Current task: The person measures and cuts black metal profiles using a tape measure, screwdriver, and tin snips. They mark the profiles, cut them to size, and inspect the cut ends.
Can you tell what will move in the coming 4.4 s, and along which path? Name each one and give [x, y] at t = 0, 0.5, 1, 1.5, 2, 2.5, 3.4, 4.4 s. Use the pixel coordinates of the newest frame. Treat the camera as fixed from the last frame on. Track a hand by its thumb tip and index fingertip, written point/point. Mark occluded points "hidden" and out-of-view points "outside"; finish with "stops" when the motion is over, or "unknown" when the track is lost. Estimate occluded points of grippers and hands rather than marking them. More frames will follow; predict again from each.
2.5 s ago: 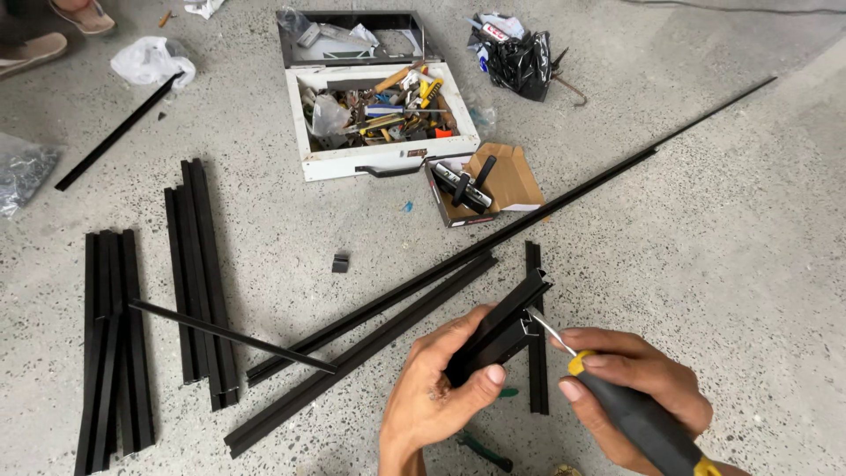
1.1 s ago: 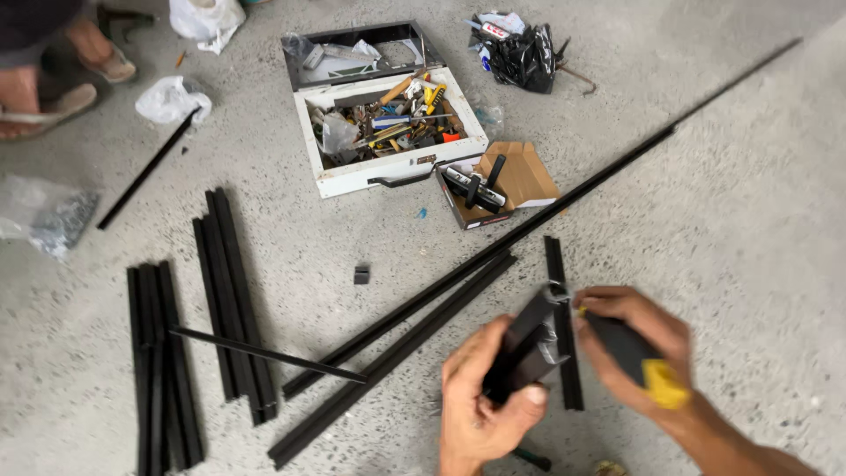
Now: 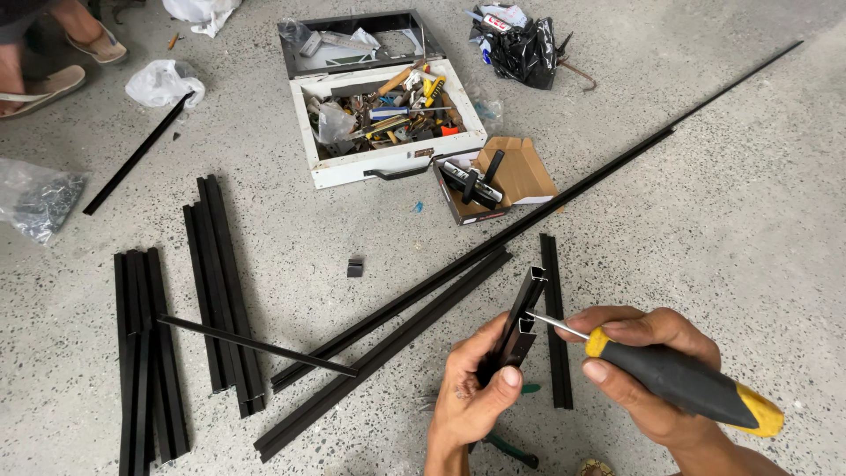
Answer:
yellow and black screwdriver: [661, 372] [638, 349] [662, 349] [675, 359] [680, 369] [679, 355] [673, 374] [594, 328]
short narrow black metal profile: [508, 354] [497, 347] [500, 333] [509, 376] [511, 379] [517, 376] [519, 373] [498, 365]
short wide black metal profile: [514, 320] [488, 311] [486, 301] [524, 360] [521, 351] [517, 351] [500, 355] [476, 381]
left hand: [522, 370]/[520, 315] [515, 363]/[502, 304] [516, 344]/[502, 295] [496, 320]/[527, 322] [536, 336]/[538, 337] [550, 339]/[542, 341] [550, 334]/[531, 337] [522, 316]/[515, 312]
right hand: [594, 364]/[611, 336] [582, 327]/[595, 308] [603, 337]/[614, 307] [615, 349]/[625, 314] [621, 367]/[627, 330] [626, 356]/[629, 321] [600, 351]/[618, 331] [554, 346]/[554, 330]

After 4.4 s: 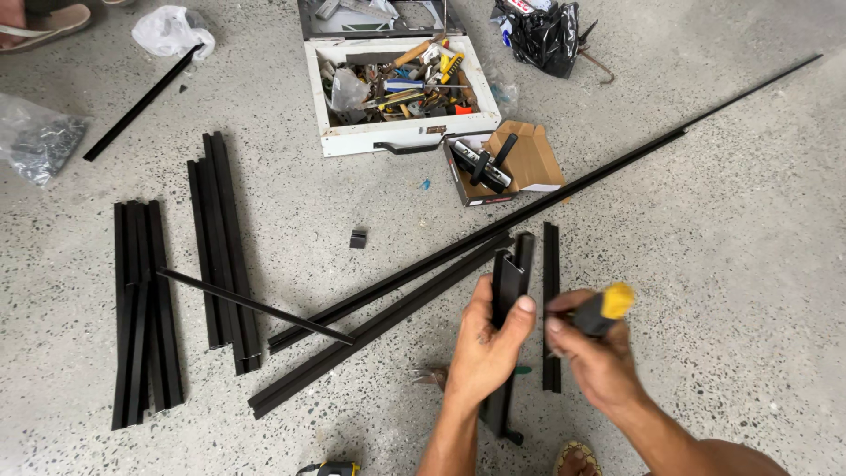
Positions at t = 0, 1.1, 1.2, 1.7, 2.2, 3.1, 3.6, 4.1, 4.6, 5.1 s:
yellow and black screwdriver: [594, 315] [519, 324] [520, 324] [514, 330] [541, 312] [454, 421] [527, 469] stops
green-handled tin snips: [456, 383] [456, 383] [456, 383] [456, 383] [456, 383] [456, 383] [456, 383] [471, 364] [513, 334] [506, 349]
short narrow black metal profile: [500, 341] [495, 342] [496, 342] [479, 332] [413, 345] [408, 330] [378, 341] [384, 319] [370, 321] [377, 334]
short wide black metal profile: [516, 331] [484, 330] [485, 330] [468, 321] [499, 310] [330, 430] stops
left hand: [529, 295]/[520, 291] [494, 283]/[486, 290] [493, 284]/[487, 292] [482, 276]/[472, 287] [432, 293]/[408, 299] [437, 282]/[429, 264] [413, 295]/[404, 287] [413, 269]/[404, 258] [412, 274]/[401, 250] [431, 289]/[423, 261]
right hand: [554, 329]/[554, 313] [509, 340]/[516, 328] [510, 341]/[517, 326] [504, 344]/[515, 326] [522, 325]/[535, 314] [458, 441]/[460, 407] [498, 454]/[495, 357] [524, 360]/[511, 337] [534, 374]/[538, 332] [528, 394]/[544, 352]

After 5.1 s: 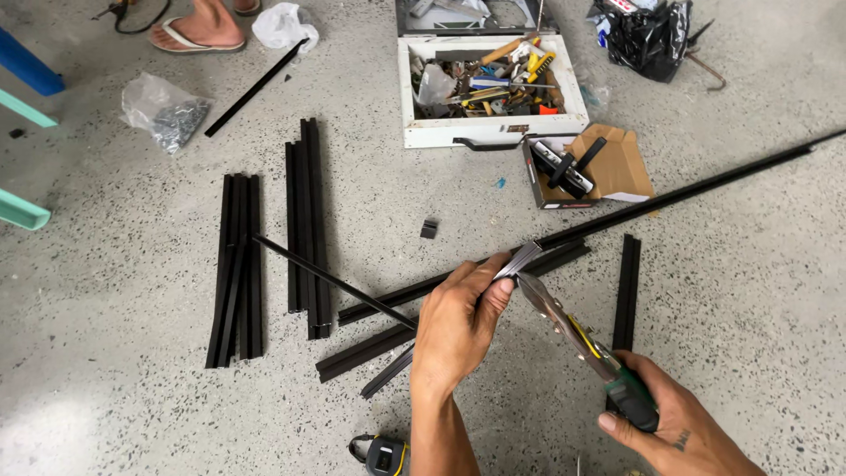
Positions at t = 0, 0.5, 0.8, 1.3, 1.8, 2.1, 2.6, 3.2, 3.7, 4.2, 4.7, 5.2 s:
green-handled tin snips: [590, 350] [599, 347] [601, 347] [606, 350] [609, 348] [606, 348] [601, 350] [588, 338] [603, 330] [627, 327] [630, 323] [615, 335]
short narrow black metal profile: [453, 317] [458, 318] [462, 317] [459, 316] [468, 317] [467, 315] [465, 305] [445, 300] [471, 313] [492, 312] [526, 262] [468, 256]
left hand: [513, 281]/[505, 252] [518, 288]/[507, 257] [518, 289]/[508, 257] [520, 289]/[508, 258] [526, 292]/[516, 262] [526, 293]/[520, 263] [528, 291]/[522, 261] [485, 275]/[476, 247] [490, 274]/[493, 276] [512, 278]/[494, 270] [489, 343]/[514, 279] [483, 273]/[407, 218]
right hand: [596, 408]/[617, 368] [591, 413]/[614, 358] [588, 419]/[608, 362] [592, 418]/[612, 367] [604, 416]/[606, 358] [602, 414]/[601, 362] [589, 413]/[595, 379] [583, 413]/[593, 346] [592, 414]/[602, 361] [601, 415]/[600, 374] [605, 413]/[602, 369] [603, 425]/[604, 375]

